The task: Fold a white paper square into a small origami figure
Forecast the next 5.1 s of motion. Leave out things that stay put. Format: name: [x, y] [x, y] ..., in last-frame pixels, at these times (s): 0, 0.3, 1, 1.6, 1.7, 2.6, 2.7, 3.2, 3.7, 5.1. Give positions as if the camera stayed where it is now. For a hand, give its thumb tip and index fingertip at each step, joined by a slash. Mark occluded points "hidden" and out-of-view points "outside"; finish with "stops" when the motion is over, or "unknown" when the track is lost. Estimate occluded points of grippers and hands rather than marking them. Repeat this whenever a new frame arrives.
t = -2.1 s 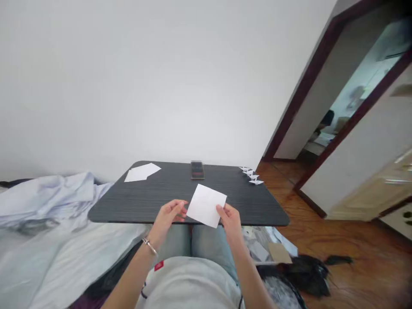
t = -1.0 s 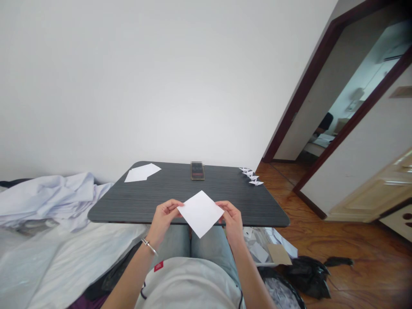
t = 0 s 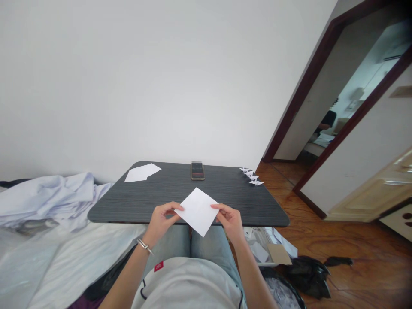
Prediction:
left hand: [182, 213]/[183, 212] [183, 215]/[181, 214] [182, 217]/[178, 219] [186, 210]/[181, 215] [186, 209]/[183, 214] [194, 215]/[193, 202] [195, 215]/[195, 204] [197, 216]/[197, 215] [197, 213]/[196, 214] [197, 212]/[191, 202]
right hand: [215, 212]/[211, 209] [211, 217]/[211, 216] [213, 220]/[216, 223] [216, 211]/[218, 219] [217, 209]/[218, 217] [208, 212]/[211, 218] [208, 212]/[210, 217] [209, 210]/[211, 208] [200, 217]/[199, 225] [210, 210]/[210, 204]

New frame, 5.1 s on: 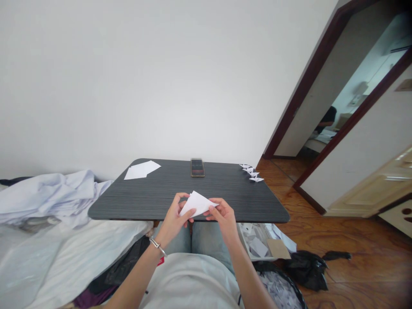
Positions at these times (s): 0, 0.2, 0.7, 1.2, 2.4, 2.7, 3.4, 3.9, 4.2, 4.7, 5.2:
white paper square: [198, 204] [198, 204] [199, 203] [202, 204] [202, 205] [202, 206] [203, 204] [203, 205] [201, 203] [203, 212] [206, 212]
left hand: [196, 209]/[190, 198] [196, 209]/[191, 209] [197, 208]/[189, 214] [200, 211]/[192, 216] [202, 213]/[191, 219] [204, 214]/[191, 219] [202, 212]/[195, 195] [202, 213]/[199, 206] [198, 210]/[198, 206] [195, 216]/[198, 199] [195, 217]/[197, 220]
right hand: [209, 206]/[209, 200] [210, 206]/[210, 212] [212, 204]/[215, 199] [203, 210]/[201, 219] [212, 209]/[208, 221] [213, 210]/[208, 222] [212, 209]/[210, 214] [209, 208]/[210, 213] [217, 205]/[215, 205] [219, 204]/[218, 211] [221, 205]/[225, 216]

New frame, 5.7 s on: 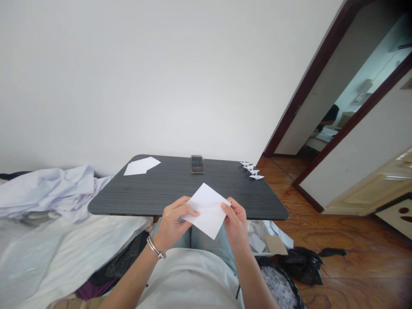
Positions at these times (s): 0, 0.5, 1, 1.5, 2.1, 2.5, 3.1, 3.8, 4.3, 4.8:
white paper square: [207, 209] [206, 209] [203, 201] [203, 201] [204, 201] [208, 207] [210, 209] [206, 204] stops
left hand: [195, 214]/[197, 218] [193, 214]/[195, 217] [196, 208]/[188, 214] [198, 207]/[196, 193] [198, 208]/[199, 193] [201, 212]/[204, 198] [202, 214]/[206, 200] [197, 209]/[201, 194] [199, 210]/[205, 199] [198, 209]/[203, 202]
right hand: [222, 203]/[228, 215] [224, 228]/[221, 202] [218, 207]/[220, 215] [216, 205]/[220, 212] [217, 204]/[220, 210] [218, 201]/[218, 203] [219, 202]/[219, 207] [217, 204]/[218, 206] [218, 203]/[219, 208] [214, 206]/[218, 197]

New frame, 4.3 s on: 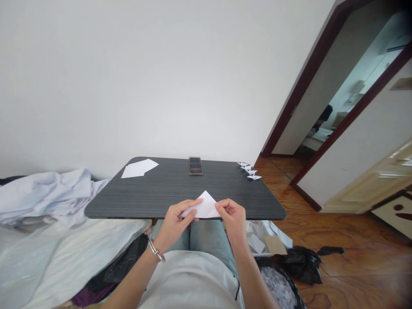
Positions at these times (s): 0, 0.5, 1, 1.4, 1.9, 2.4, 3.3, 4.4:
left hand: [197, 212]/[203, 200] [196, 211]/[201, 204] [192, 217]/[196, 213] [191, 217]/[195, 215] [194, 220]/[202, 218] [196, 219]/[206, 211] [200, 213]/[204, 205] [197, 209]/[200, 200]
right hand: [216, 204]/[217, 210] [212, 207]/[216, 198] [214, 216]/[219, 210] [219, 215]/[220, 217] [221, 213]/[222, 219] [220, 209]/[223, 211] [213, 203]/[215, 205] [217, 201]/[220, 198]

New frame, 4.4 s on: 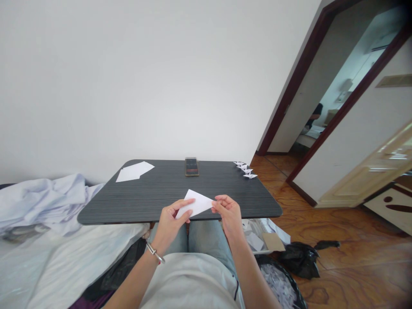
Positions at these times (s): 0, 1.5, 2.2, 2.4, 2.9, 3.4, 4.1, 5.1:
white paper square: [196, 203] [205, 203] [205, 209] [205, 208] [202, 206] [199, 205] [200, 201] [204, 198]
left hand: [192, 210]/[195, 201] [197, 212]/[193, 199] [199, 213]/[198, 210] [200, 214]/[198, 210] [194, 210]/[191, 207] [194, 209]/[189, 208] [194, 206]/[186, 194] [186, 204]/[179, 193]
right hand: [213, 201]/[215, 199] [203, 208]/[202, 209] [204, 212]/[203, 213] [204, 212]/[204, 212] [201, 212]/[200, 213] [204, 212]/[200, 216] [201, 207]/[200, 210] [205, 204]/[205, 207]

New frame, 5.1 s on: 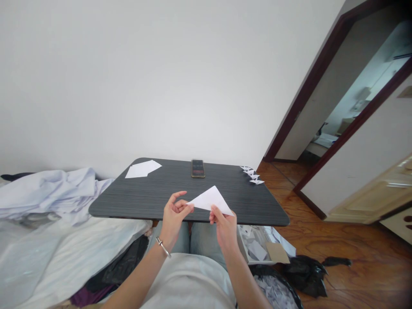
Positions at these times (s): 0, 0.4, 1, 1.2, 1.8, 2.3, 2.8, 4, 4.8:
white paper square: [212, 200] [213, 200] [208, 201] [209, 201] [209, 201] [214, 199] [215, 199] [198, 205] [202, 208]
left hand: [194, 205]/[187, 193] [190, 203]/[184, 192] [205, 213]/[205, 214] [205, 213]/[205, 216] [203, 212]/[202, 216] [194, 207]/[193, 213] [192, 206]/[192, 211] [198, 208]/[199, 211] [199, 212]/[199, 215]
right hand: [213, 205]/[212, 209] [214, 205]/[213, 209] [210, 207]/[209, 212] [210, 207]/[209, 213] [210, 207]/[210, 213] [215, 205]/[214, 210] [216, 204]/[215, 208] [211, 206]/[212, 214] [201, 217]/[201, 222]

